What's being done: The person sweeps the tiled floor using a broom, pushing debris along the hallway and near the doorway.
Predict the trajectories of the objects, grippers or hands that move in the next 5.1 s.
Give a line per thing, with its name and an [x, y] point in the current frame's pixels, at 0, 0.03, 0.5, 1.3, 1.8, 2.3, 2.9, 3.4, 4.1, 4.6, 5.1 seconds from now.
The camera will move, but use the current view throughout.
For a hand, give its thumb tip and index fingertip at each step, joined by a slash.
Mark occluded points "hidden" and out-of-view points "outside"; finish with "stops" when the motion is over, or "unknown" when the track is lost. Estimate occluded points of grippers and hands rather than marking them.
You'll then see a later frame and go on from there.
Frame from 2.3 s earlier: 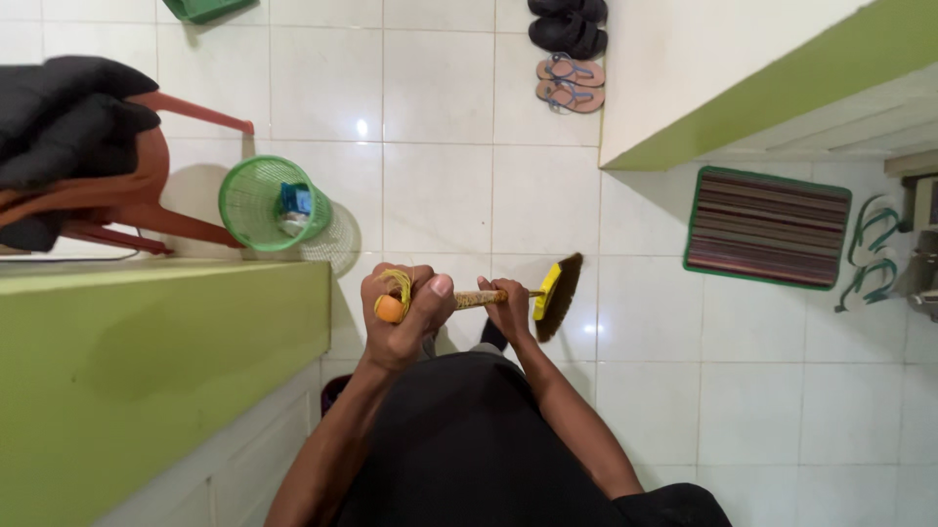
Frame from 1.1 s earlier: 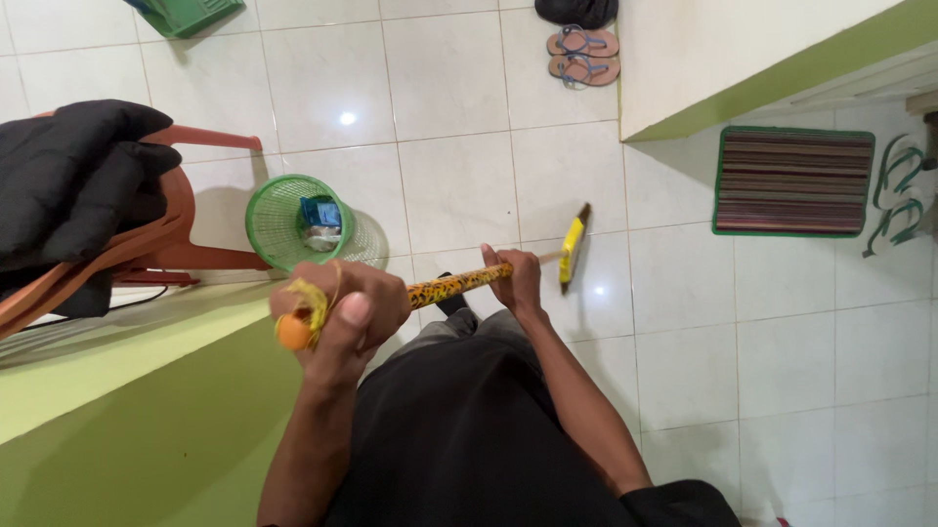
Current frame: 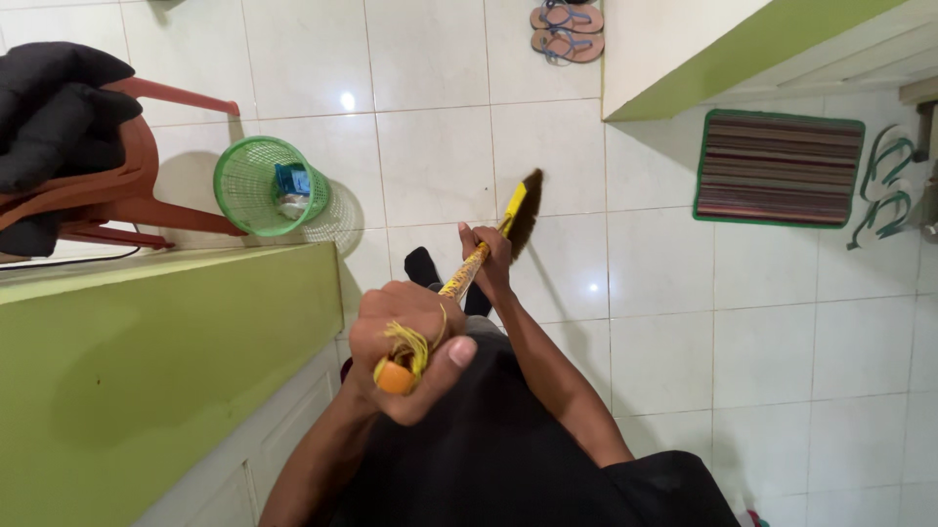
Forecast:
yellow broom with patterned handle: [472, 263] [473, 263] [493, 277] [545, 279] [470, 226] [392, 181] [382, 183] [374, 173] [321, 141] [347, 153] [379, 169]
left hand: [464, 339]/[417, 364] [470, 346]/[421, 370] [440, 436]/[388, 443] [521, 286]/[483, 324] [439, 245]/[392, 276] [326, 191]/[271, 221] [227, 102]/[213, 152] [284, 134]/[247, 180] [154, 152]/[101, 184] [105, 110]/[97, 157] [268, 138]/[240, 186]
right hand: [460, 224]/[479, 250] [459, 223]/[479, 249] [474, 230]/[498, 259] [540, 254]/[561, 275] [468, 205]/[486, 228] [408, 166]/[428, 192] [426, 181]/[444, 208] [394, 167]/[419, 196] [352, 131]/[384, 161] [393, 146]/[420, 180] [408, 161]/[432, 185]

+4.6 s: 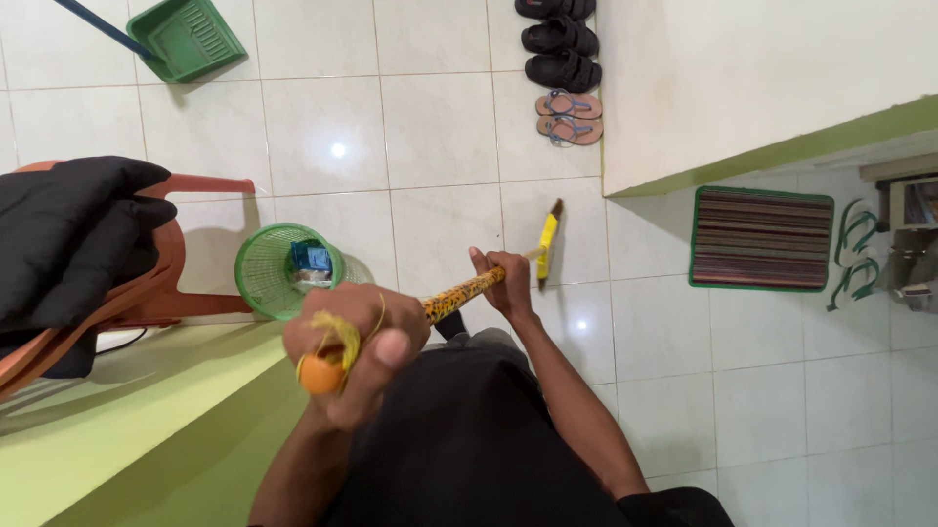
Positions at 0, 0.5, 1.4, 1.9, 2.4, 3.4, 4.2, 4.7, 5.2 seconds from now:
yellow broom with patterned handle: [476, 285] [485, 288] [517, 268] [602, 213] [625, 199] [501, 247] [511, 263] [508, 265] [631, 299]
left hand: [395, 332]/[364, 363] [463, 308]/[426, 348] [517, 353]/[466, 380] [623, 206]/[592, 251] [675, 190]/[653, 234] [520, 292]/[508, 334] [484, 313]/[460, 356] [527, 323]/[498, 367] [769, 437]/[710, 459]
right hand: [472, 250]/[496, 281] [477, 259]/[499, 281] [489, 237]/[513, 258] [568, 200]/[594, 217] [577, 201]/[600, 206] [473, 236]/[499, 235] [501, 241]/[523, 248] [484, 244]/[508, 247] [564, 267]/[593, 278]

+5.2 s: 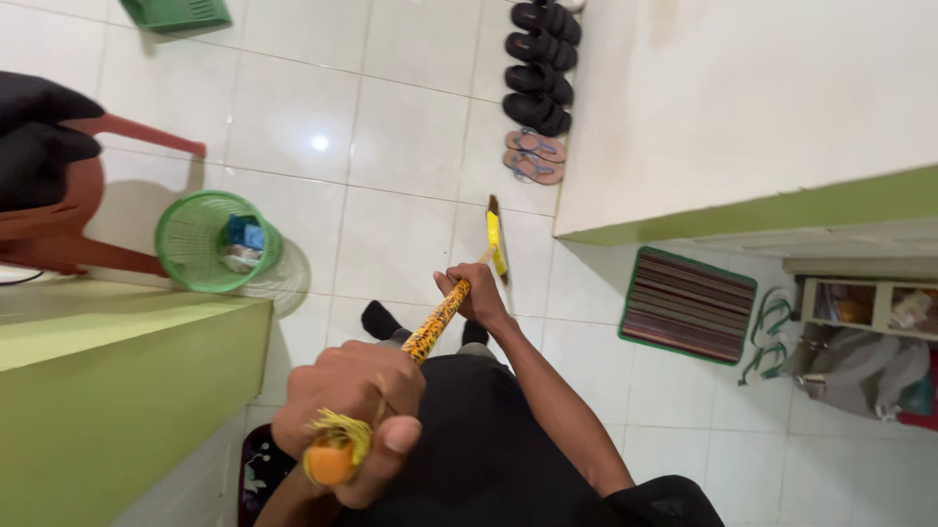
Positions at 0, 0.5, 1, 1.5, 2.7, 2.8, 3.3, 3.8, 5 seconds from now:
yellow broom with patterned handle: [450, 305] [612, 365] [650, 374] [593, 351] [531, 283] [526, 281] [506, 282] [485, 290] [467, 318]
left hand: [417, 422]/[373, 441] [640, 426]/[601, 453] [722, 439]/[684, 467] [681, 427]/[641, 458] [543, 316]/[504, 345] [541, 314]/[501, 344] [516, 311]/[476, 344] [489, 325]/[448, 363] [471, 395]/[426, 428]
right hand: [436, 275]/[463, 292] [575, 326]/[593, 345] [602, 337]/[619, 349] [540, 318]/[564, 325] [511, 263]/[532, 274] [507, 264]/[529, 274] [489, 265]/[511, 273] [468, 271]/[491, 281] [450, 286]/[474, 297]

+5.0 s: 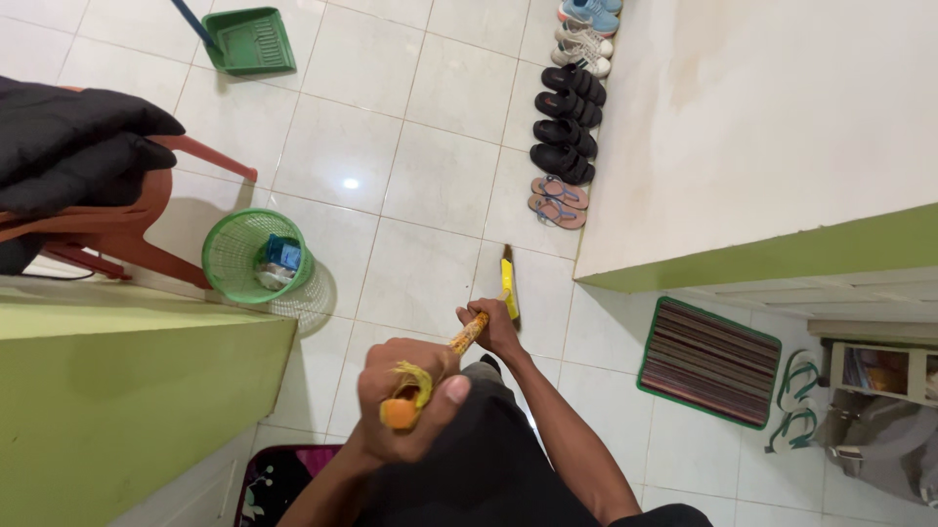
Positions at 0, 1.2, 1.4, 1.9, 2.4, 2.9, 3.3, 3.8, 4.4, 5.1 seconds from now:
yellow broom with patterned handle: [471, 332] [525, 345] [521, 348] [517, 356] [550, 376] [607, 378] [605, 389] [549, 375] [463, 363] [548, 408]
left hand: [465, 377]/[421, 405] [536, 374]/[499, 406] [538, 383]/[500, 415] [562, 407]/[517, 441] [618, 471]/[577, 492] [651, 439]/[612, 469] [666, 436]/[630, 470] [594, 430]/[562, 463] [451, 454]/[405, 474] [544, 459]/[506, 480]
right hand: [459, 311]/[480, 324] [509, 320]/[528, 333] [501, 324]/[521, 336] [486, 330]/[508, 344] [507, 340]/[533, 355] [568, 343]/[588, 358] [564, 359]/[584, 369] [513, 348]/[534, 358] [447, 333]/[469, 347] [540, 373]/[555, 392]

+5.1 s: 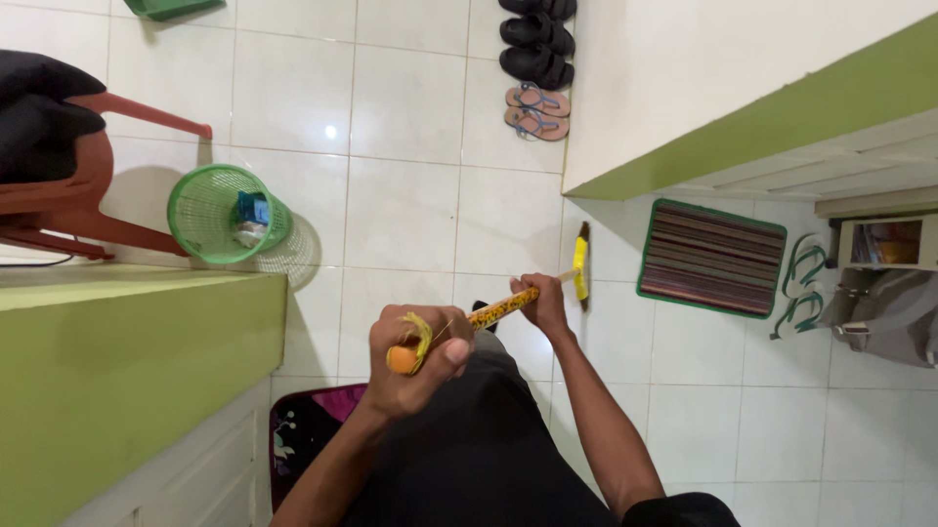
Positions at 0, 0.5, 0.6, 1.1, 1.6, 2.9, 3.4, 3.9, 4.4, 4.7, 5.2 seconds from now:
yellow broom with patterned handle: [506, 306] [586, 319] [586, 322] [570, 332] [563, 341] [483, 323] [431, 310] [450, 327] [525, 367] [541, 361] [483, 301]
left hand: [460, 342]/[429, 370] [608, 357]/[575, 391] [612, 360]/[586, 397] [631, 391]/[599, 438] [663, 451]/[620, 490] [454, 329]/[435, 375] [402, 361]/[361, 408] [433, 437]/[381, 475] [493, 408]/[458, 450] [535, 367]/[499, 406] [465, 283]/[431, 330]
right hand: [512, 279]/[530, 296] [566, 287]/[585, 299] [564, 290]/[582, 302] [529, 296]/[550, 308] [511, 301]/[536, 312] [478, 302]/[499, 313] [433, 277]/[451, 288] [439, 277]/[468, 295] [513, 324]/[540, 346] [521, 328]/[545, 349] [474, 298]/[489, 303]

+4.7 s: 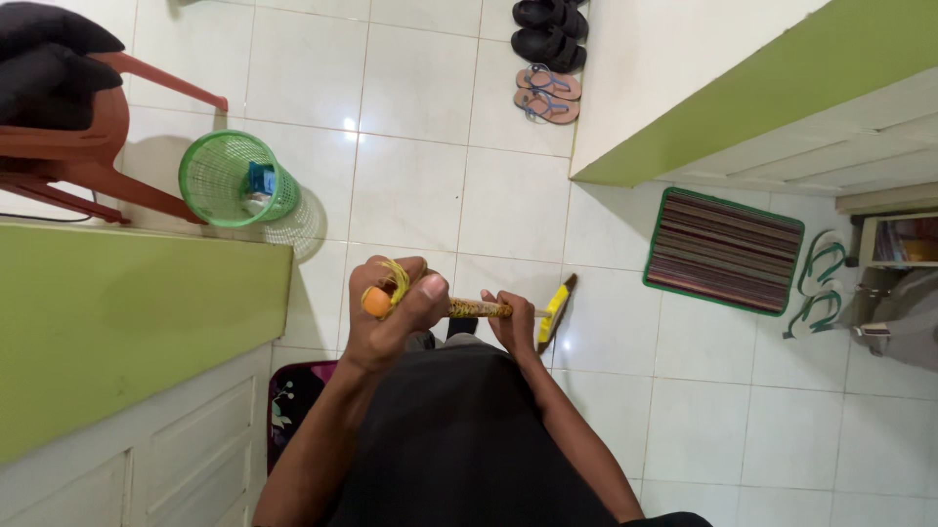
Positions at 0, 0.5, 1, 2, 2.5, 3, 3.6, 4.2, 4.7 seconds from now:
yellow broom with patterned handle: [481, 309] [430, 247] [361, 171] [328, 178] [352, 192] [282, 123] [213, 73] [245, 127] [268, 128]
left hand: [432, 275]/[396, 313] [366, 182]/[332, 230] [270, 94]/[225, 127] [172, 59]/[140, 92] [254, 90]/[217, 127] outside/[105, 39] outside outside outside/[113, 6]
right hand: [481, 291]/[504, 315] [440, 261]/[455, 267] [382, 196]/[404, 210] [377, 205]/[392, 227] [389, 217]/[406, 235] [341, 159]/[354, 176] [285, 108]/[306, 134] [308, 172]/[331, 198] [319, 184]/[329, 193]

